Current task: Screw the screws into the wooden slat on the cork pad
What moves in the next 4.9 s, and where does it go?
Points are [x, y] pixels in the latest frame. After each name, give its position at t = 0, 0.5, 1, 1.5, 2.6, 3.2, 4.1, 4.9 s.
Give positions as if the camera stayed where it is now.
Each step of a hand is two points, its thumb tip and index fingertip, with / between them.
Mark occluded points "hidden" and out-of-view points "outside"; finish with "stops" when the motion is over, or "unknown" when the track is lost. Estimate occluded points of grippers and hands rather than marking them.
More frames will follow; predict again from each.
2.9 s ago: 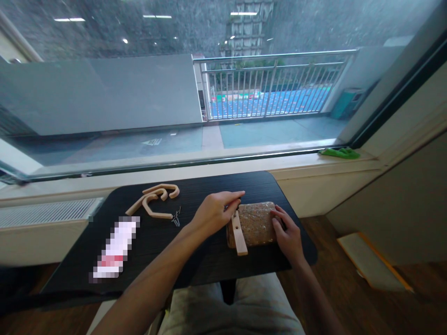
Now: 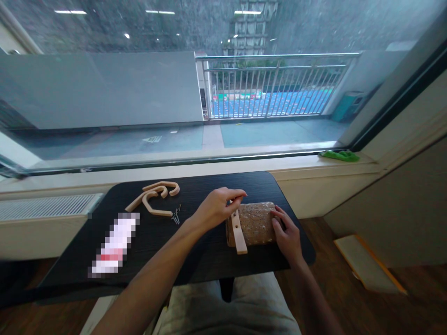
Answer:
left hand: [240, 199]/[248, 197] [240, 198]/[245, 189] [241, 201]/[244, 194] [238, 198]/[244, 191] [238, 200]/[244, 195] [234, 197]/[236, 191] [236, 197]/[241, 193] [236, 197]/[242, 193]

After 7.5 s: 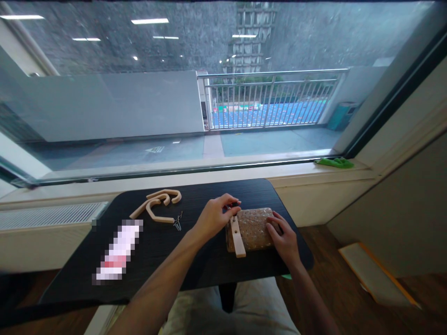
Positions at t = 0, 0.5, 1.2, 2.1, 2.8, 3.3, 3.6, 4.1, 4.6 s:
right hand: [268, 224]/[266, 218] [268, 224]/[267, 218] [269, 224]/[267, 219] [240, 209]/[231, 202] [241, 212]/[233, 204] [242, 213]/[233, 207] [242, 213]/[233, 207] [239, 213]/[230, 204] [239, 211]/[236, 195]

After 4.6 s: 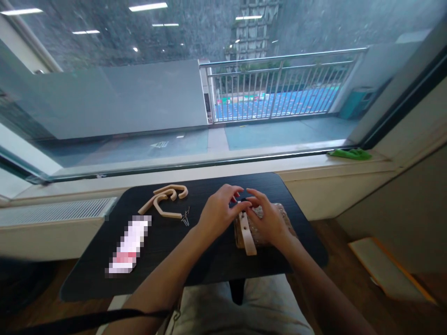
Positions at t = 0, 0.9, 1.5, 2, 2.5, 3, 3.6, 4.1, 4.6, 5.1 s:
right hand: [247, 207]/[244, 191] [270, 211]/[266, 203] [279, 225]/[279, 214] stops

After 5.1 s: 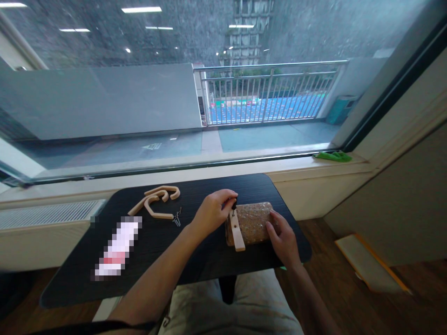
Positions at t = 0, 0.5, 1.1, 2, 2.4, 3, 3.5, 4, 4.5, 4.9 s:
right hand: [268, 222]/[268, 212] [268, 222]/[268, 212] [268, 223]/[269, 212] [268, 223]/[268, 213] [268, 223]/[268, 212] [268, 223]/[269, 212] [268, 223]/[268, 213] [268, 223]/[268, 212] [268, 223]/[268, 213] [260, 216]/[259, 208]

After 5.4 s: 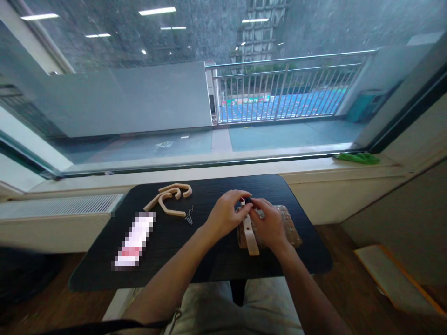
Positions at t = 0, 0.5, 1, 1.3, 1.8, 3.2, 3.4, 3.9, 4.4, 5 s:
curved wooden hook: [161, 195] [164, 192] [145, 189] [130, 222] [133, 233] stops
left hand: [248, 205]/[252, 199] [159, 198]/[153, 196] [136, 200]/[135, 203] [119, 231]/[121, 232] [120, 242]/[122, 242] [222, 195]/[222, 192] [253, 201]/[248, 196] [246, 198]/[247, 200] stops
right hand: [250, 206]/[244, 202] [248, 206]/[245, 204] [249, 206]/[247, 203] [249, 205]/[247, 203] [249, 203]/[248, 202] [246, 207]/[244, 203] [245, 207]/[241, 205] [281, 216]/[279, 208] [280, 225]/[285, 214] [281, 226]/[284, 216]

